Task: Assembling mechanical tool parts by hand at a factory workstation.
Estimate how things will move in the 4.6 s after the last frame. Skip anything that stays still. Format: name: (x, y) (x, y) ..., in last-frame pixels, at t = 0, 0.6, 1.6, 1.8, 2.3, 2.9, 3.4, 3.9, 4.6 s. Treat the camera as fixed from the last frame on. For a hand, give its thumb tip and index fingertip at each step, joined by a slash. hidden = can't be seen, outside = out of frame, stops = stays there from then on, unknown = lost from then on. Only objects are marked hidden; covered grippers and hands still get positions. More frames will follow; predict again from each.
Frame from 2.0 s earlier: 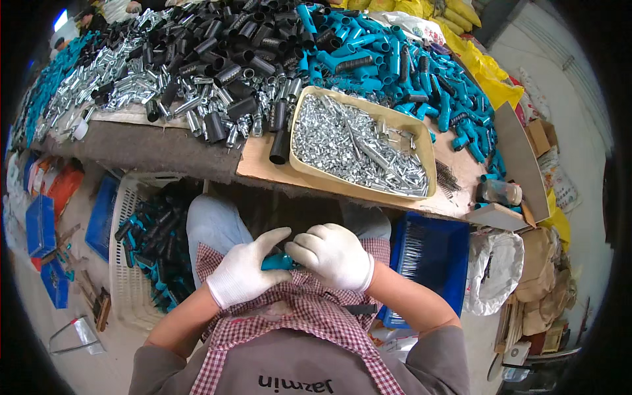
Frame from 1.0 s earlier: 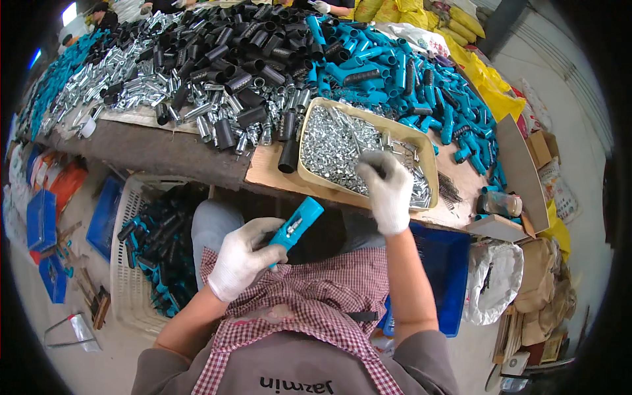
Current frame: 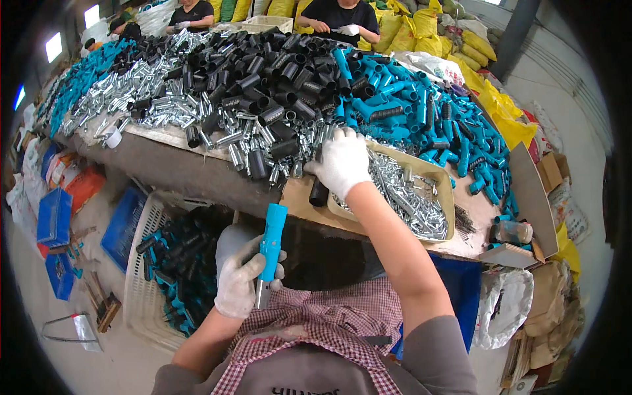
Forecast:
teal tool barrel with metal tube end: (271, 249) (261, 245) (328, 295) (327, 295) (326, 295) (325, 289) (330, 283) (329, 281) (305, 262)
black grip sleeve: (322, 155) (322, 195) (344, 292) (344, 292) (344, 290) (343, 284) (351, 277) (356, 276) (329, 251)
left hand: (263, 255)/(272, 237) (258, 253)/(261, 234) (335, 311)/(339, 280) (335, 312)/(337, 280) (336, 311)/(336, 279) (335, 305)/(334, 272) (343, 299)/(342, 265) (340, 298)/(347, 262) (320, 278)/(317, 242)
right hand: (308, 164)/(324, 150) (316, 203)/(314, 183) (457, 234)/(461, 233) (455, 234)/(459, 233) (462, 230)/(466, 223) (470, 224)/(473, 220) (445, 234)/(442, 228) (376, 254)/(376, 249) (336, 233)/(333, 223)

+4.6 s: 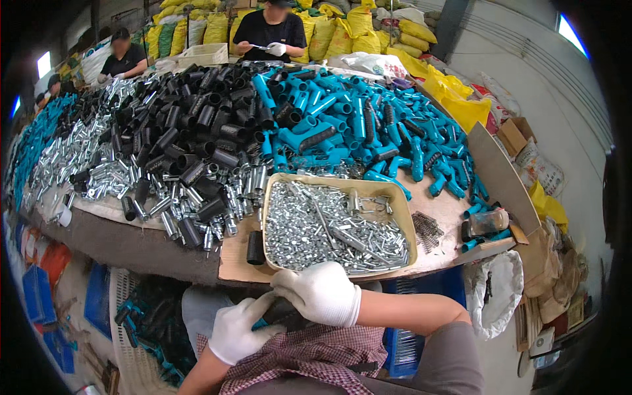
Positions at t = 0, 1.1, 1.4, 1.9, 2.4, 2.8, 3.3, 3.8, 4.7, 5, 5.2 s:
teal tool barrel with metal tube end: (261, 323) (250, 337) (254, 356) (259, 377) (255, 352) (252, 357) (237, 342) (258, 361) (305, 318) (294, 329) (292, 334)
black grip sleeve: (280, 310) (267, 326) (275, 350) (285, 371) (277, 347) (267, 348) (246, 334) (273, 360) (309, 343) (307, 351) (307, 355)
teal pistol-grip handle: hidden (347, 315) (340, 340) (334, 356) (337, 353) (318, 340) (291, 321) (328, 355) (312, 361) (319, 367) (321, 368)
left hand: (280, 335)/(268, 300) (272, 350)/(257, 312) (267, 370)/(264, 336) (274, 391)/(284, 369) (265, 362)/(262, 332) (268, 369)/(259, 354) (253, 345)/(245, 331) (273, 367)/(268, 351) (219, 244)/(211, 231) (216, 242)/(210, 229) (216, 248)/(211, 237)
right hand: (282, 293)/(278, 281) (349, 310)/(332, 292) (336, 354)/(320, 332) (335, 371)/(312, 369) (338, 332)/(312, 311) (351, 358)/(328, 330) (349, 348)/(323, 326) (358, 331)/(331, 320) (295, 334)/(287, 309) (290, 342)/(275, 317) (285, 343)/(275, 314)

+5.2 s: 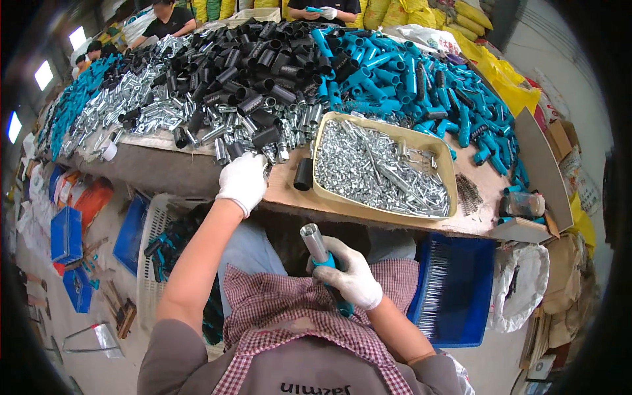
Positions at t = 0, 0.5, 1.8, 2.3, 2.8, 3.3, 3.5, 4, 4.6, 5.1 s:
teal tool barrel with metal tube end: (324, 263) (319, 263) (326, 281) (326, 282) (329, 281) (336, 263) (323, 254) (308, 278) (322, 284) hidden
black grip sleeve: (335, 288) (333, 271) hidden hidden hidden (304, 273) (309, 264) (298, 286) hidden hidden
teal pistol-grip handle: (346, 306) (376, 282) (382, 282) (390, 281) (393, 280) (271, 284) (269, 290) (278, 286) (309, 292) hidden
silver metal nozzle tip: (267, 169) (278, 231) (276, 264) (283, 272) (281, 267) (397, 236) hidden hidden hidden hidden
left hand: (263, 176)/(260, 166) (279, 236)/(279, 223) (285, 275)/(290, 258) (285, 282)/(290, 270) (276, 277)/(278, 266) (284, 310)/(291, 264) (271, 309)/(282, 263) (300, 284)/(299, 265) (316, 287)/(318, 272) (317, 275)/(310, 266)
right hand: (316, 271)/(311, 241) (309, 273)/(311, 243) (316, 293)/(310, 273) (314, 294)/(310, 273) (317, 292)/(314, 270) (374, 242)/(360, 233) (342, 235)/(337, 233) (300, 271)/(303, 267) (302, 265)/(303, 257) (311, 250)/(313, 246)

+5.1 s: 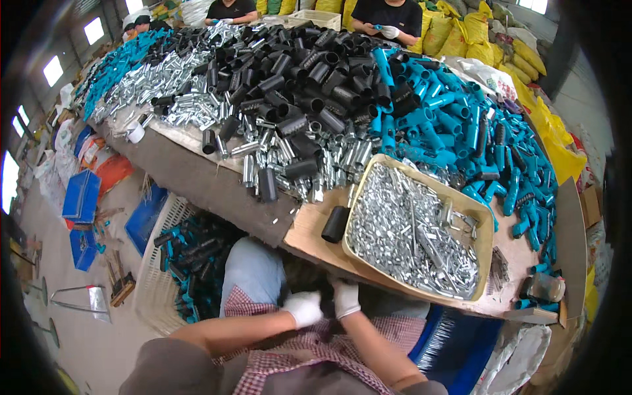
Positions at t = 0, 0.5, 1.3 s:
left hand: (327, 311)/(323, 300) (334, 304)/(330, 299) (291, 302)/(295, 275)
right hand: (329, 281)/(332, 278) (336, 280)/(339, 275) (355, 293)/(355, 285)

